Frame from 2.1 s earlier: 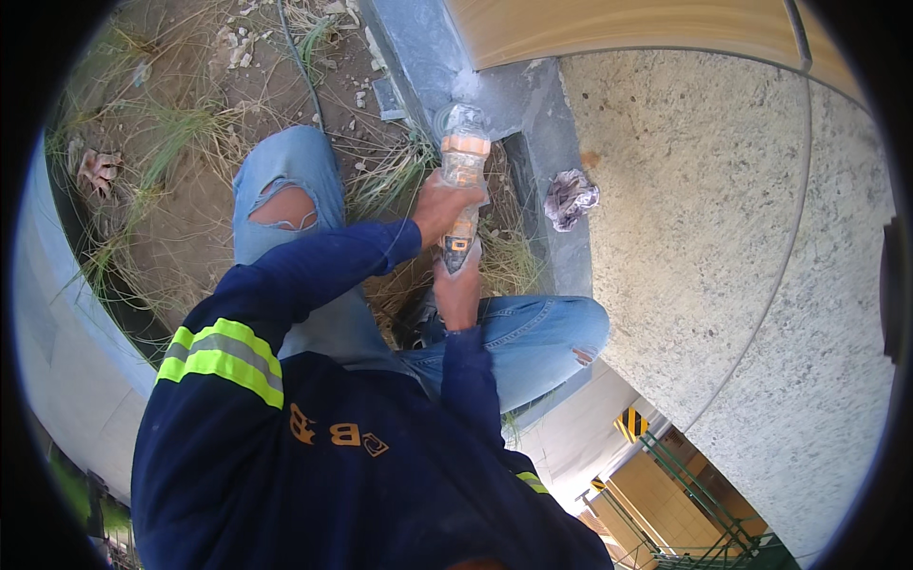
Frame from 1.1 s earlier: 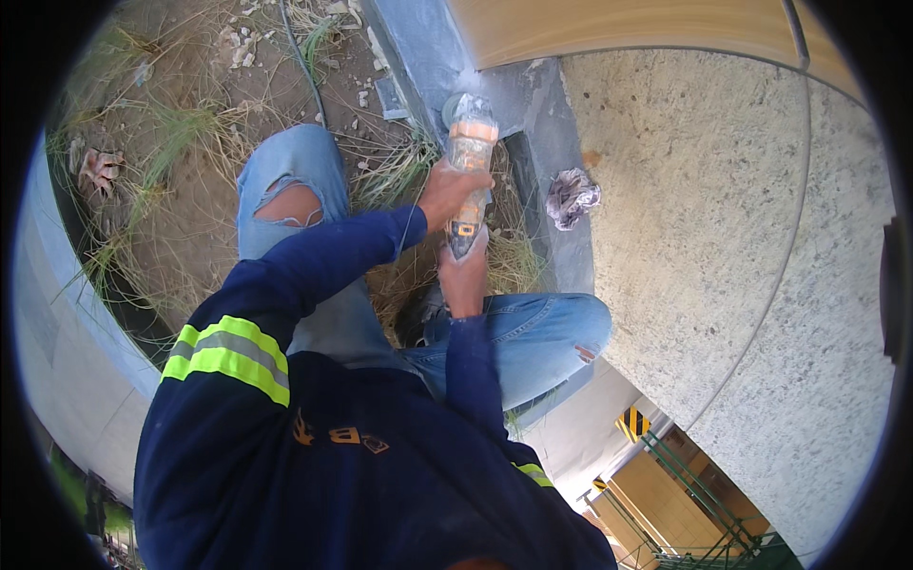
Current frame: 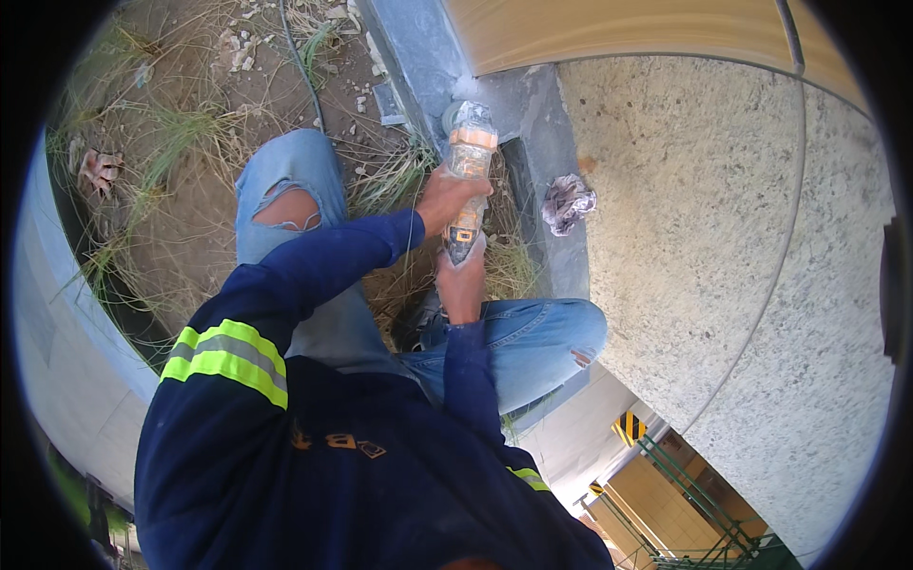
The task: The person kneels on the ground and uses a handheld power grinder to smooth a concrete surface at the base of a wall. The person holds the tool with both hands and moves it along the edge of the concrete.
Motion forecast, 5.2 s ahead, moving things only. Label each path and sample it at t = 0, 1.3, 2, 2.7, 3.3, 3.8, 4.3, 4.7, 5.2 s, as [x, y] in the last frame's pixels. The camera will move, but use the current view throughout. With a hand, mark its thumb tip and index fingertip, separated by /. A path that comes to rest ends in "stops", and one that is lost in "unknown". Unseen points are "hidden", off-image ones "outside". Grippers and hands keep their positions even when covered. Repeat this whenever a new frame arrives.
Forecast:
dusty orange angle grinder: [466, 172] [451, 165] [460, 169] [458, 152] [464, 170] [463, 172] [463, 157] [468, 186] [462, 194]
left hand: [489, 185]/[481, 170] [469, 180]/[461, 165] [478, 185]/[470, 171] [478, 171]/[470, 160] [484, 179]/[474, 168] [481, 186]/[474, 173] [480, 173]/[474, 162] [484, 203]/[475, 190] [478, 207]/[471, 192]
right hand: [443, 247]/[482, 226] [432, 244]/[471, 221] [434, 245]/[473, 223] [434, 235]/[472, 213] [435, 242]/[473, 225] [432, 250]/[469, 232] [437, 234]/[471, 215] [435, 262]/[476, 244] [437, 265]/[475, 243]

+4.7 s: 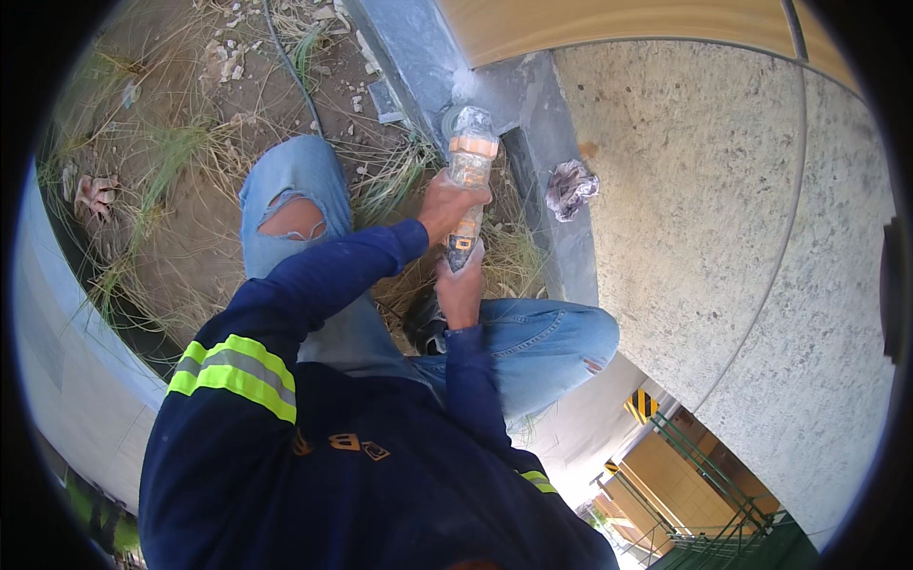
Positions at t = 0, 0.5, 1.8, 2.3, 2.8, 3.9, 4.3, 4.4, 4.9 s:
dusty orange angle grinder: [468, 180] [462, 187] [461, 187] [456, 180] [465, 182] [461, 180] [467, 175] [461, 165] [452, 158]
left hand: [485, 196]/[475, 183] [479, 199]/[470, 185] [484, 196]/[474, 180] [481, 193]/[473, 175] [482, 198]/[475, 180] [480, 192]/[471, 175] [484, 187]/[474, 172] [482, 181]/[472, 164] [475, 169]/[466, 156]
right hand: [441, 257]/[480, 236] [443, 260]/[479, 235] [450, 258]/[482, 230] [451, 255]/[483, 227] [451, 257]/[482, 230] [449, 252]/[481, 223] [451, 249]/[483, 220] [449, 241]/[481, 210] [449, 236]/[481, 205]

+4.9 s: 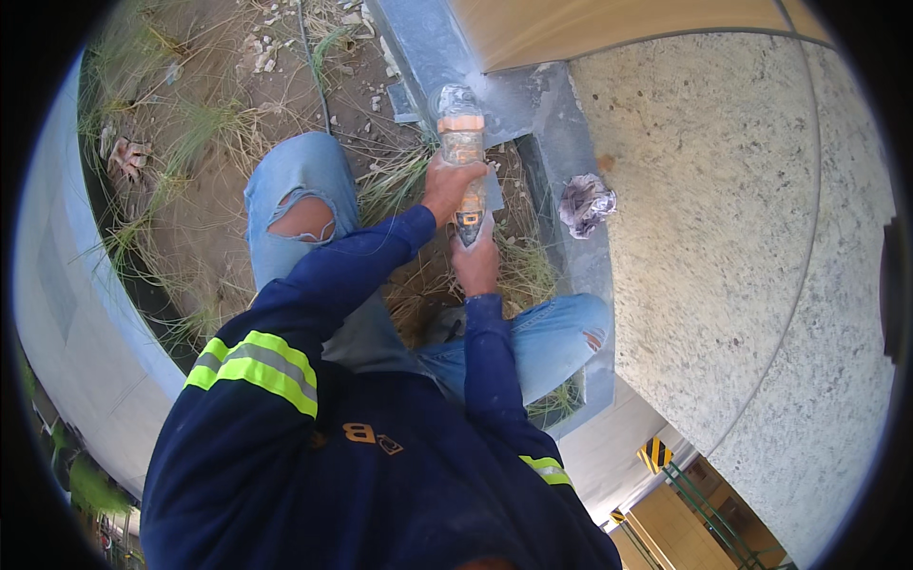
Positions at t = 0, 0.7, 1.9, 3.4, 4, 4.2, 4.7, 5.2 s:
dusty orange angle grinder: [464, 158] [473, 162] [475, 174] [466, 174] [469, 180] [473, 192] [469, 192] [476, 201]
left hand: [484, 168]/[477, 157] [491, 178]/[484, 165] [490, 183]/[483, 171] [486, 189]/[480, 174] [487, 196]/[479, 182] [490, 202]/[485, 185] [489, 205]/[483, 188] [494, 217]/[486, 197]
right hand: [455, 238]/[492, 210] [460, 242]/[495, 214] [456, 252]/[493, 225] [455, 255]/[490, 229] [454, 261]/[488, 235] [457, 264]/[491, 238] [458, 270]/[492, 243] [459, 276]/[494, 252]

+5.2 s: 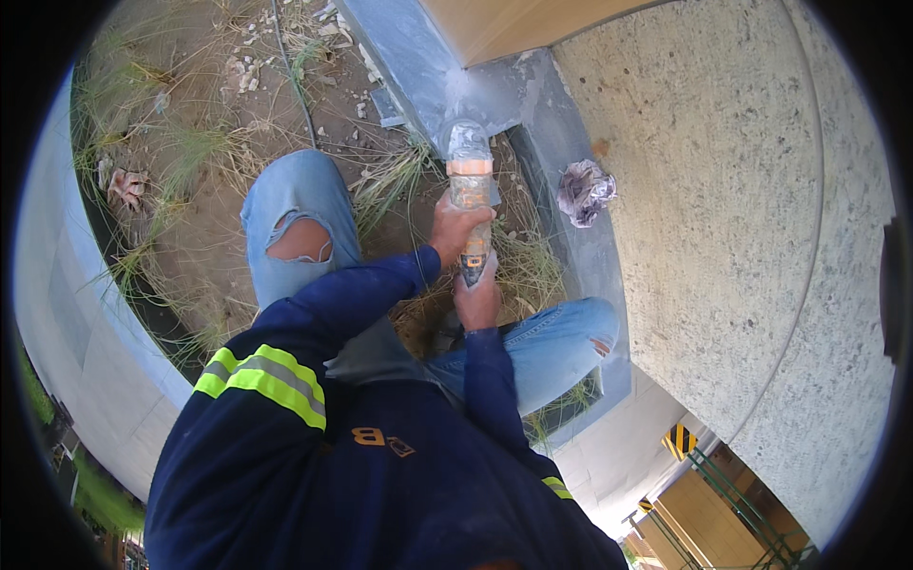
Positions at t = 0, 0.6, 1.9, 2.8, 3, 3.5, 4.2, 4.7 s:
dusty orange angle grinder: [471, 199] [471, 202] [472, 176] [468, 176] [477, 169] [473, 177] [470, 172] [470, 187]
left hand: [489, 214]/[480, 195] [489, 214]/[481, 197] [490, 193]/[482, 179] [493, 186]/[483, 174] [495, 184]/[483, 170] [492, 184]/[484, 174] [489, 183]/[478, 173] [489, 195]/[475, 182]
right hand: [460, 276]/[494, 249] [457, 275]/[491, 248] [459, 254]/[492, 228] [464, 259]/[496, 230] [462, 251]/[495, 224] [466, 255]/[498, 228] [461, 252]/[492, 223] [462, 262]/[494, 232]

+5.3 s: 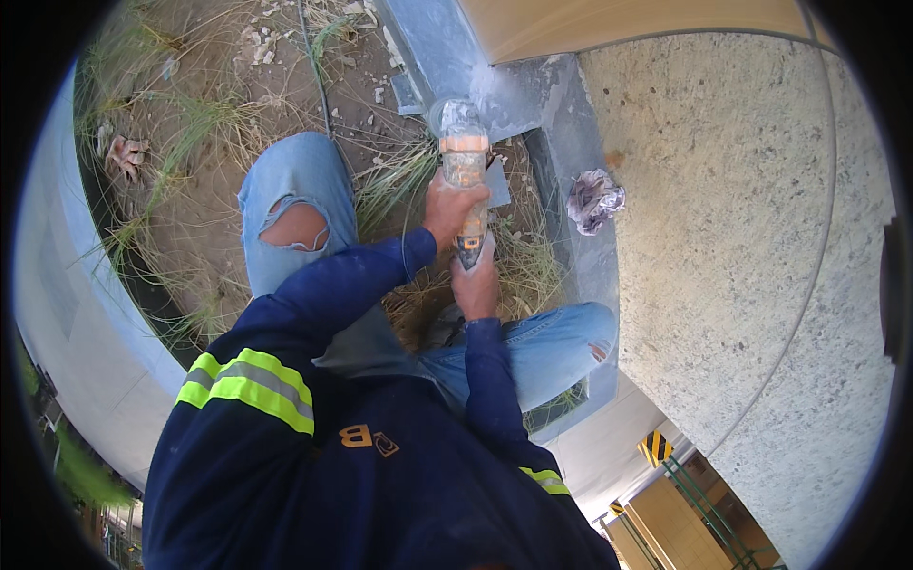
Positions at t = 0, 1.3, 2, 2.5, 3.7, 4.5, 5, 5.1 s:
dusty orange angle grinder: [465, 178] [474, 186] [470, 196] [481, 151] [488, 150] [448, 136] [448, 136] [450, 157]
left hand: [487, 192]/[475, 178] [491, 203]/[478, 183] [494, 211]/[481, 192] [506, 171]/[495, 161] [504, 163]/[498, 152] [474, 145]/[476, 149] [464, 140]/[464, 146] [467, 147]/[468, 154]
right hand: [456, 260]/[488, 233] [456, 265]/[492, 240] [454, 273]/[490, 249] [461, 233]/[497, 210] [458, 225]/[497, 205] [433, 211]/[471, 192] [418, 206]/[461, 189] [421, 213]/[462, 197]

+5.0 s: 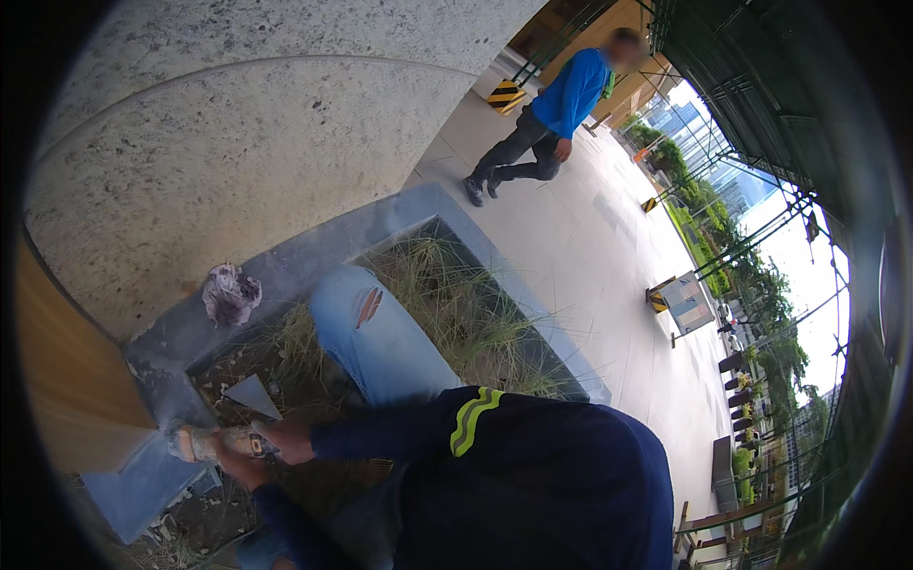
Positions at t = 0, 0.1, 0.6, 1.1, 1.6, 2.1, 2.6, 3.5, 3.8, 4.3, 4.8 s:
dusty orange angle grinder: [222, 443] [237, 437] [220, 424] [215, 418] [220, 414] [214, 428] [215, 420] [222, 433] [221, 429] [217, 434] [208, 435]
left hand: [220, 432]/[226, 424] [224, 427]/[231, 419] [220, 415]/[217, 412] [216, 407]/[219, 406] [222, 406]/[221, 406] [214, 407]/[216, 407] [214, 410]/[216, 412] [218, 422]/[219, 422] [219, 419]/[222, 420] [216, 422]/[219, 421] [210, 422]/[214, 420]
right hand: [283, 453]/[258, 420] [287, 450]/[264, 418] [278, 431]/[257, 406] [273, 420]/[250, 391] [283, 425]/[262, 396] [280, 424]/[261, 399] [273, 416]/[248, 393] [287, 439]/[266, 409] [285, 440]/[264, 408] [281, 443]/[260, 411] [277, 442]/[257, 410]

